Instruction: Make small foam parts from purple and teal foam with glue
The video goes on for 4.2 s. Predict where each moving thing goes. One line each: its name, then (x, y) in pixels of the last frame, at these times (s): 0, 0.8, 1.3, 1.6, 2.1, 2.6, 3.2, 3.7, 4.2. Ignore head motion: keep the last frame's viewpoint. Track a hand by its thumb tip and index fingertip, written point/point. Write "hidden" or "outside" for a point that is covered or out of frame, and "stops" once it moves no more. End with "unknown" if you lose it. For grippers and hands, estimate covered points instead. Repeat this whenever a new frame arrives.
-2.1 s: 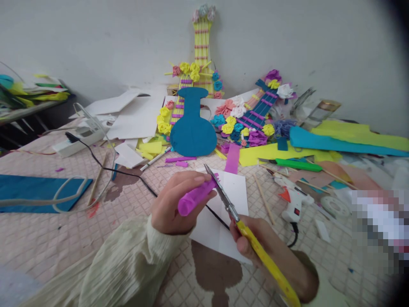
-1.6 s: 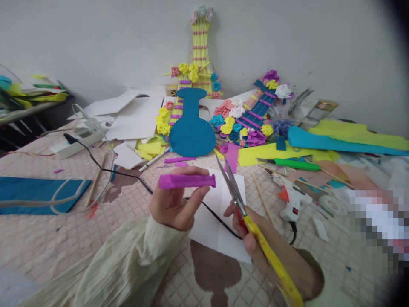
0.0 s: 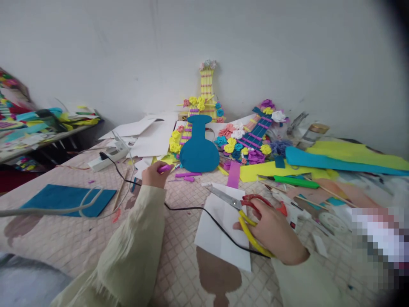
purple foam roll: (165, 169) (174, 152) (210, 168) (222, 189) (164, 148) (171, 149) (234, 203) (226, 208) (225, 212)
scissors with yellow and red handles: (242, 210) (253, 195) (269, 195) (265, 200) (266, 198) (265, 198) (266, 208) (275, 203) (271, 205)
left hand: (173, 167)/(168, 169) (178, 151)/(175, 149) (214, 168)/(217, 164) (232, 192)/(229, 187) (169, 149)/(167, 149) (178, 146)/(180, 148) (238, 195)/(240, 206) (235, 209)/(236, 205) (238, 215)/(241, 211)
right hand: (240, 217)/(247, 206) (253, 203)/(257, 195) (254, 202)/(257, 196) (249, 206)/(254, 196) (250, 203)/(254, 194) (250, 203)/(254, 194) (247, 219)/(245, 205) (254, 215)/(248, 205) (248, 218)/(245, 209)

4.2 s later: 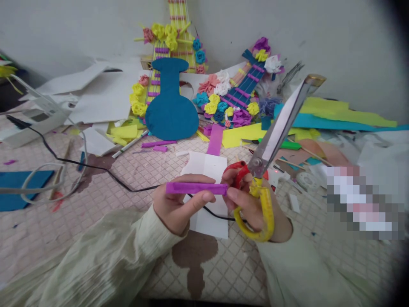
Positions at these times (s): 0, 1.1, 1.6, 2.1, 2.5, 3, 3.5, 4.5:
purple foam roll: (197, 188) (199, 184) (183, 169) (151, 161) (149, 164) (151, 164) (151, 164) (156, 164)
scissors with yellow and red handles: (257, 174) (252, 182) (249, 196) (234, 199) (232, 201) (231, 202) (231, 202) (228, 212)
left hand: (213, 192)/(217, 186) (207, 184)/(215, 185) (176, 148)/(192, 172) (141, 141)/(163, 171) (137, 146)/(163, 175) (139, 137)/(162, 175) (142, 138)/(165, 175) (152, 142)/(168, 173)
right hand: (226, 192)/(223, 181) (221, 196)/(225, 181) (227, 203)/(239, 189) (222, 207)/(235, 188) (219, 209)/(233, 192) (220, 209)/(233, 192) (221, 207)/(233, 194) (218, 220)/(234, 201)

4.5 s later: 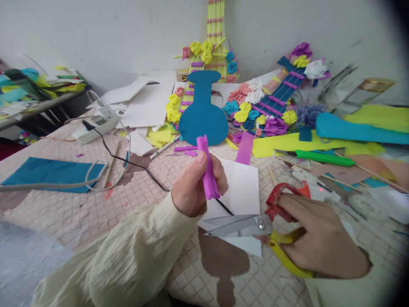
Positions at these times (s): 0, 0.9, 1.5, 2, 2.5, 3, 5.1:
purple foam roll: (207, 168) (203, 167) (203, 168) (204, 167) (203, 167) (219, 176) (243, 195)
scissors with yellow and red handles: (268, 226) (269, 213) (269, 215) (268, 213) (270, 213) (288, 201) (298, 197)
left hand: (206, 147)/(216, 178) (202, 145)/(212, 178) (204, 149)/(211, 180) (205, 147)/(212, 179) (205, 148)/(211, 178) (223, 171)/(228, 186) (245, 202)/(258, 199)
right hand: (256, 233)/(276, 215) (257, 222)/(279, 212) (255, 225)/(277, 212) (256, 223)/(276, 206) (263, 213)/(283, 209) (261, 208)/(273, 206) (266, 209)/(270, 204)

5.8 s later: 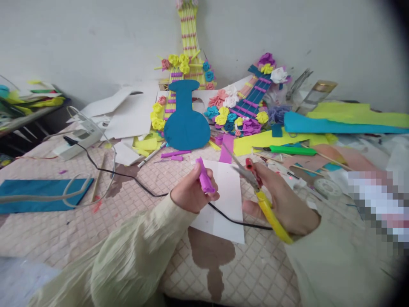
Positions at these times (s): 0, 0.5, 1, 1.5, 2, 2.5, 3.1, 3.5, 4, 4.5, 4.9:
purple foam roll: (204, 177) (206, 179) (206, 179) (206, 179) (206, 180) (212, 180) (212, 183) (212, 183) (212, 183) (209, 181) (200, 176)
scissors with yellow and red handles: (258, 189) (243, 205) (243, 206) (244, 206) (252, 199) (258, 195) (254, 197) (254, 198) (254, 198) (256, 197) (252, 199)
left hand: (201, 161)/(210, 178) (206, 163)/(208, 183) (206, 162)/(209, 184) (206, 162)/(211, 184) (207, 165)/(211, 183) (210, 181)/(211, 165) (211, 180)/(211, 178) (211, 180)/(211, 176) (210, 180)/(211, 177) (206, 178)/(207, 177) (192, 169)/(198, 171)
right hand: (241, 202)/(247, 184) (234, 217)/(247, 203) (236, 217)/(245, 203) (236, 215)/(246, 201) (237, 211)/(247, 194) (242, 205)/(255, 192) (240, 206)/(255, 194) (240, 207)/(257, 197) (241, 206)/(263, 202) (243, 204)/(260, 197) (241, 208)/(259, 200)

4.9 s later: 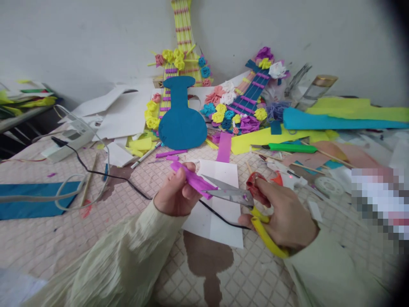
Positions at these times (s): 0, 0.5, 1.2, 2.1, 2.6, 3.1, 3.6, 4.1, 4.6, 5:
purple foam roll: (192, 179) (191, 176) (191, 177) (191, 183) (222, 182) (214, 191) (213, 197) (215, 200) stops
scissors with yellow and red handles: (251, 202) (249, 203) (248, 204) (252, 198) (263, 190) (251, 185) (250, 186) (250, 188) (250, 188) (254, 188)
left hand: (184, 171)/(191, 173) (184, 169)/(193, 173) (186, 167)/(195, 172) (186, 167)/(190, 179) (216, 187)/(219, 176) (217, 186)/(212, 164) (217, 194)/(215, 169) (220, 197)/(216, 172) stops
right hand: (239, 212)/(258, 203) (235, 218)/(252, 203) (238, 214)/(254, 204) (239, 210)/(253, 200) (245, 199)/(265, 199) (245, 194)/(264, 189) (243, 195)/(261, 191) (242, 197)/(259, 189) (239, 200)/(259, 193) (241, 200)/(258, 189)

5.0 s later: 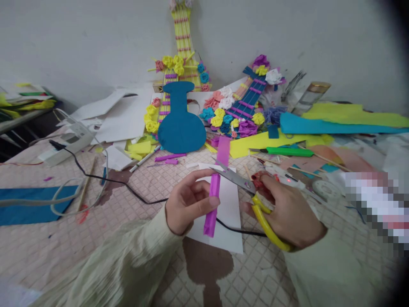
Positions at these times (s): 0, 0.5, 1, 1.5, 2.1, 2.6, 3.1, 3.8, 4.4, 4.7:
left hand: (219, 202)/(214, 176) (214, 201)/(214, 173) (215, 201)/(218, 178) (215, 201)/(218, 178) (214, 201)/(217, 176) (218, 202)/(217, 179) (218, 204)/(219, 193) (220, 203)/(224, 192) (215, 197)/(217, 181) (215, 198)/(215, 183)

